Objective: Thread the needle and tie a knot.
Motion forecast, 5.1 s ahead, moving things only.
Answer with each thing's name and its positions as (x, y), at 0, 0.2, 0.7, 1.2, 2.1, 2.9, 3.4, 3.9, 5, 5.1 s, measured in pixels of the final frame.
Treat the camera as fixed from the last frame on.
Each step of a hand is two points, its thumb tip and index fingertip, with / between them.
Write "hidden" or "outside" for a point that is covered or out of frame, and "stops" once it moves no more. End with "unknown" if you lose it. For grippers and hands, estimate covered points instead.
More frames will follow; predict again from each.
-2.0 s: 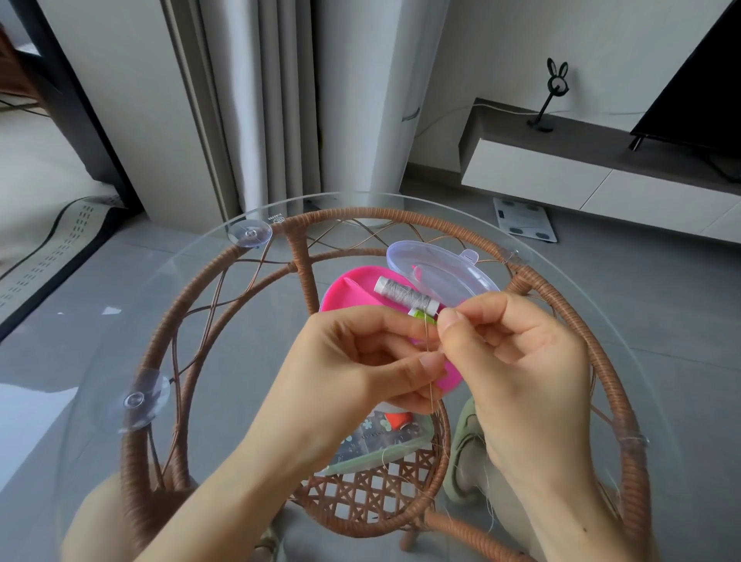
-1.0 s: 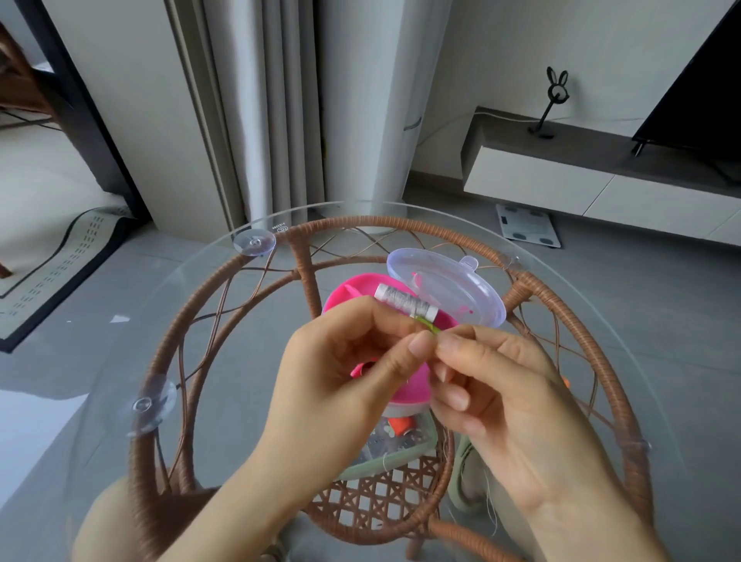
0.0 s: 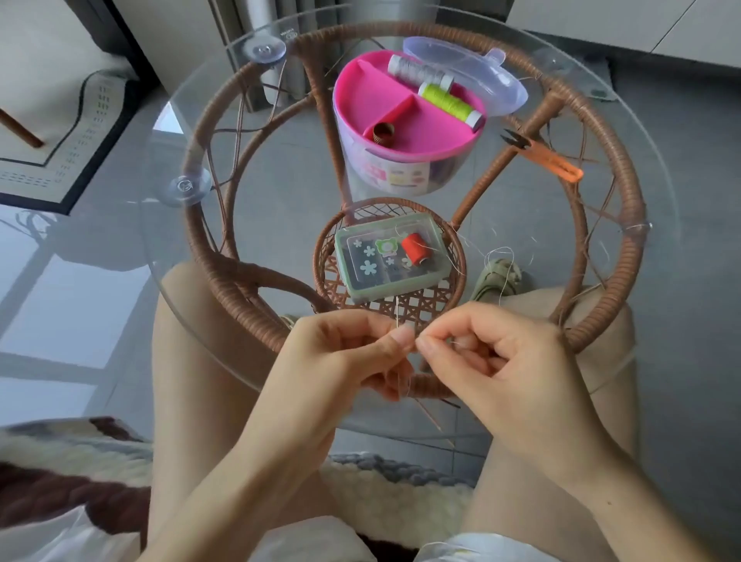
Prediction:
silver sewing needle: (398, 336) (393, 358) (392, 395) (390, 392) (383, 394) (381, 401) stops
white sewing thread: (500, 269) (497, 284) (491, 296) (490, 297) (484, 300) (482, 295) (486, 289) (484, 290) (486, 297) (486, 297)
left hand: (420, 339)/(425, 357) (416, 368)/(418, 338) (417, 408)/(417, 382) (417, 410)/(421, 386) (406, 411)/(411, 363) (403, 415)/(416, 363) (406, 418)/(414, 383) (405, 413)/(408, 386) (403, 416)/(403, 397) (405, 416)/(404, 395)
right hand: (421, 341)/(421, 357) (424, 344)/(424, 356) (417, 364)/(418, 378) (407, 363)/(408, 376) (400, 365)/(407, 382) (400, 367)/(404, 384) (397, 367)/(402, 382) (398, 361)/(404, 379) stops

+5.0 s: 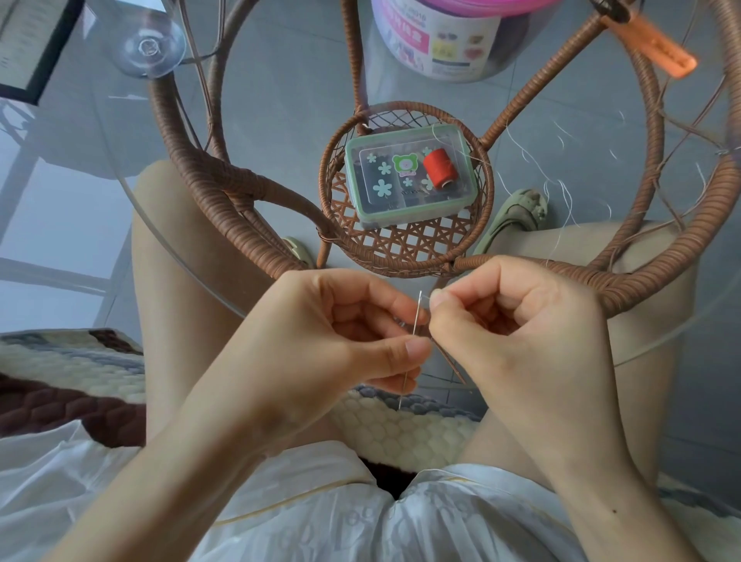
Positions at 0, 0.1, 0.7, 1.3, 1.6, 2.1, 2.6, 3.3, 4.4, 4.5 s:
silver sewing needle: (411, 345) (411, 346) (411, 346) (412, 347) (413, 347) (413, 345) (414, 315) (416, 264) (456, 325) (457, 320)
white sewing thread: (565, 222) (566, 222) (566, 221) (565, 222) (565, 223) (563, 220) (566, 190) (592, 204) (588, 202) (586, 199)
left hand: (434, 368)/(433, 343) (437, 369)/(434, 341) (435, 365)/(431, 343) (435, 369)/(428, 344) (435, 368)/(433, 344) (434, 361)/(434, 338) (414, 291)/(456, 271) (447, 241)/(437, 270) (467, 316)/(464, 221) (480, 311)/(456, 255)
right hand: (424, 301)/(432, 319) (425, 303)/(431, 317) (426, 304)/(431, 319) (424, 301)/(427, 317) (424, 299)/(426, 315) (427, 290)/(428, 315) (455, 292)/(461, 320) (449, 292)/(434, 248) (488, 268)/(471, 271) (492, 264)/(471, 269)

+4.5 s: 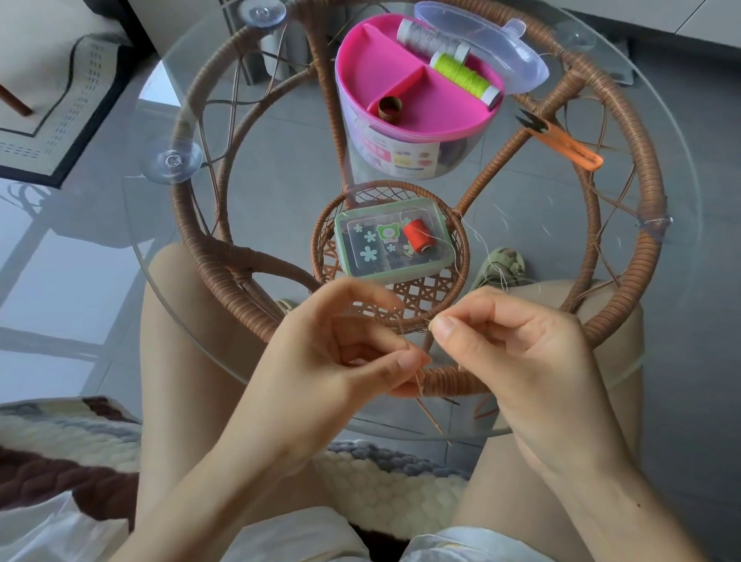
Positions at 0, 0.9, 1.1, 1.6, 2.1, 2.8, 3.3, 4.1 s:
silver sewing needle: (417, 373) (416, 355) (417, 356) (418, 357) (414, 361) (415, 375) stops
white sewing thread: (502, 276) (489, 263) (488, 264) (486, 265) (486, 267) (485, 277) stops
left hand: (433, 365)/(414, 319) (428, 353)/(437, 351) (431, 354)/(439, 352) (433, 353)/(439, 356) (426, 358)/(437, 363) (425, 369)/(437, 373) stops
right hand: (439, 326)/(425, 330) (423, 316)/(411, 325) (425, 319)/(408, 323) (424, 318)/(407, 322) (415, 323)/(412, 332) (408, 327)/(427, 359) (406, 328)/(424, 355) (411, 327)/(427, 352)

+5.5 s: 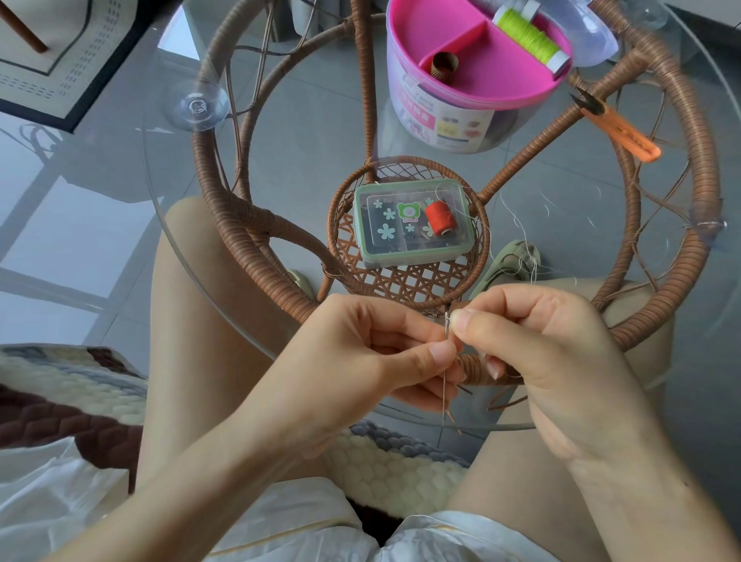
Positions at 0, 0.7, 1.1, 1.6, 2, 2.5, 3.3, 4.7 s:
silver sewing needle: (445, 364) (444, 363) (445, 362) (445, 363) (446, 362) (447, 365) (446, 372) (436, 345)
left hand: (460, 357)/(465, 369) (460, 357)/(466, 369) (463, 356)/(465, 365) (463, 356)/(467, 365) (464, 356)/(465, 365) (464, 358)/(466, 366) (464, 358)/(469, 360) (453, 337)/(455, 339)
right hand: (432, 321)/(463, 348) (457, 321)/(462, 346) (456, 321)/(464, 345) (457, 319)/(467, 346) (455, 319)/(462, 343) (427, 316)/(464, 343) (452, 323)/(442, 327) (460, 333)/(450, 315)

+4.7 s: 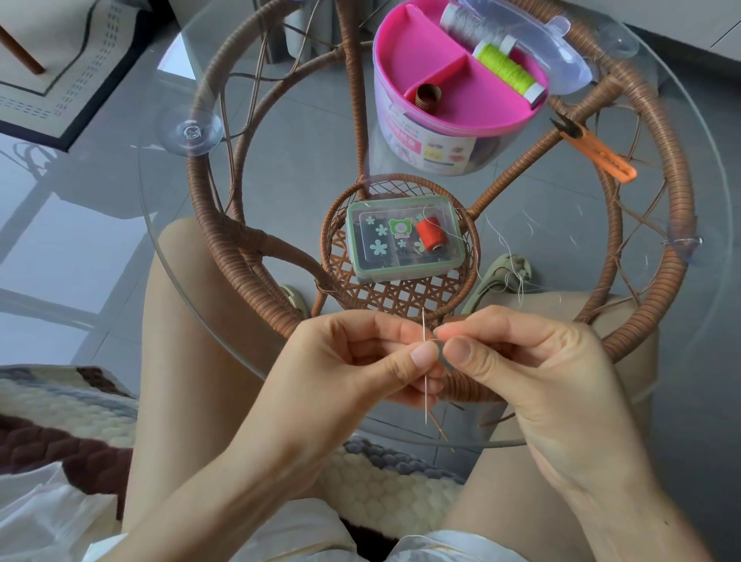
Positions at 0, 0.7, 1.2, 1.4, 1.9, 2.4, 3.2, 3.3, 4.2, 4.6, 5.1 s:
silver sewing needle: (425, 364) (419, 374) (442, 399) (438, 397) (427, 388) (424, 357) (447, 356) (451, 353) (446, 348) (437, 358) (427, 370)
white sewing thread: (518, 278) (536, 303) (549, 319) (552, 317) (540, 306) (537, 304) (548, 306) stops
left hand: (440, 356)/(443, 357) (453, 349)/(448, 387) (486, 388)/(480, 413) (459, 395)/(473, 401) (447, 385)/(457, 393) (446, 356)/(445, 365) (474, 351)/(463, 401) (473, 357)/(464, 404) (488, 371)/(470, 335) (469, 344)/(460, 350) (452, 391)/(458, 363)
right hand: (447, 353)/(437, 335) (429, 366)/(428, 374) (491, 393)/(482, 410) (499, 378)/(485, 383) (461, 355)/(452, 358) (445, 371)/(433, 370) (459, 355)/(454, 377) (469, 359)/(461, 383) (475, 356)/(450, 368) (451, 368)/(443, 332) (490, 367)/(469, 367)

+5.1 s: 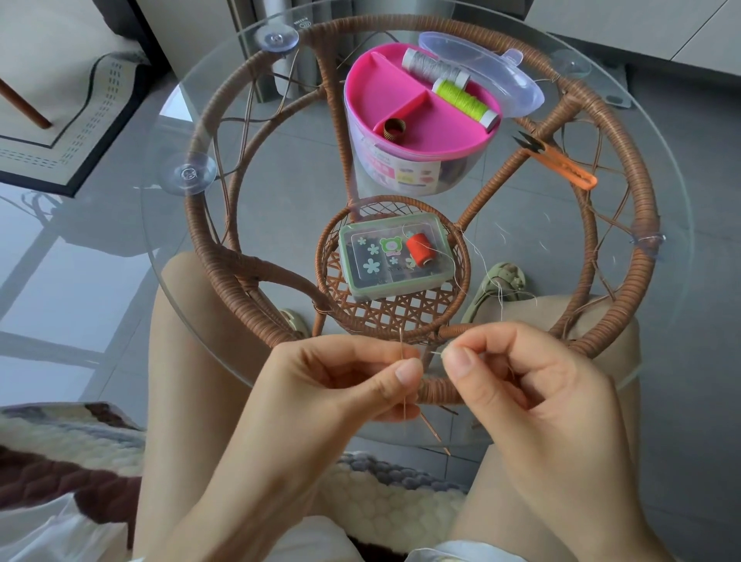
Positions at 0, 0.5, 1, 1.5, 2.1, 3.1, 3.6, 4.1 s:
silver sewing needle: (403, 371) (422, 388) (340, 280) (281, 201) hidden hidden hidden hidden
white sewing thread: (501, 301) (493, 293) (505, 286) (451, 360) (535, 308) (533, 255) (622, 238) outside
left hand: (424, 387)/(432, 363) (472, 414)/(446, 370) (439, 327)/(434, 340) (297, 207)/(306, 218) (396, 206)/(394, 216) (437, 222)/(461, 175) (465, 203)/(483, 196) (690, 139)/(643, 172)
right hand: (454, 363)/(438, 365) (444, 351)/(434, 351) (432, 339)/(422, 342) (552, 460)/(508, 426) (656, 310)/(645, 296) (644, 246)/(649, 252) outside outside

